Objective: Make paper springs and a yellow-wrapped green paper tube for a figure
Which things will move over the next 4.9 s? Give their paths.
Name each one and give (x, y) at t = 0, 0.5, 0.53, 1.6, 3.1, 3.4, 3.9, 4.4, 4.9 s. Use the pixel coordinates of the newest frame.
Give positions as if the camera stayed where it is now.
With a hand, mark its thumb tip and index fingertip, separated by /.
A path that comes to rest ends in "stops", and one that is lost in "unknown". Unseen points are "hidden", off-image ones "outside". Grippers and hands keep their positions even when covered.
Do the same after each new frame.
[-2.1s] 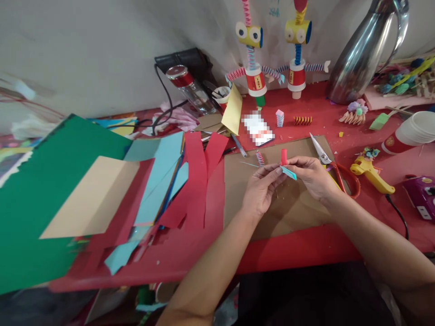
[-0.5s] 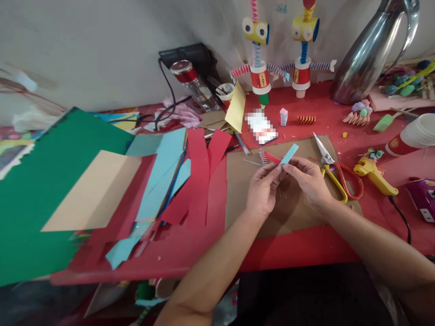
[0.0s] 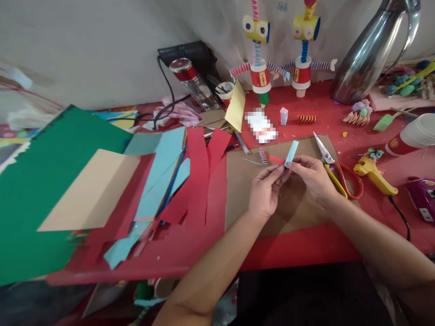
left hand: (283, 166)/(279, 166) (283, 166)/(280, 167) (283, 167)/(280, 167) (286, 169)/(280, 171) (285, 167)/(275, 165) (284, 169)/(273, 165) (287, 169)/(277, 168) (285, 166)/(280, 162) (292, 172)/(290, 167)
right hand: (284, 163)/(285, 166) (284, 166)/(286, 168) (284, 166)/(286, 168) (285, 170)/(287, 169) (284, 168)/(286, 163) (280, 171)/(278, 161) (283, 169)/(277, 163) (287, 161)/(280, 165) (285, 168)/(280, 174)

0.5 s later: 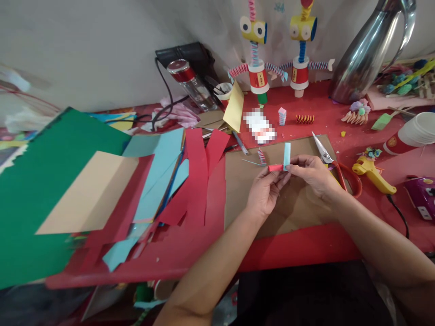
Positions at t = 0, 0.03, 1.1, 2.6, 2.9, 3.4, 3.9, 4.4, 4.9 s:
left hand: (282, 166)/(278, 167) (282, 167)/(278, 167) (284, 169)/(278, 171) (283, 167)/(273, 165) (282, 169)/(271, 165) (285, 169)/(275, 168) (283, 166)/(278, 162) (290, 171)/(288, 167) (289, 173)/(292, 167)
right hand: (282, 166)/(284, 168) (282, 166)/(285, 168) (283, 170)/(285, 169) (282, 168)/(284, 163) (278, 171)/(276, 161) (281, 169)/(275, 163) (285, 161)/(279, 165) (283, 168)/(278, 174) (285, 171)/(282, 176)

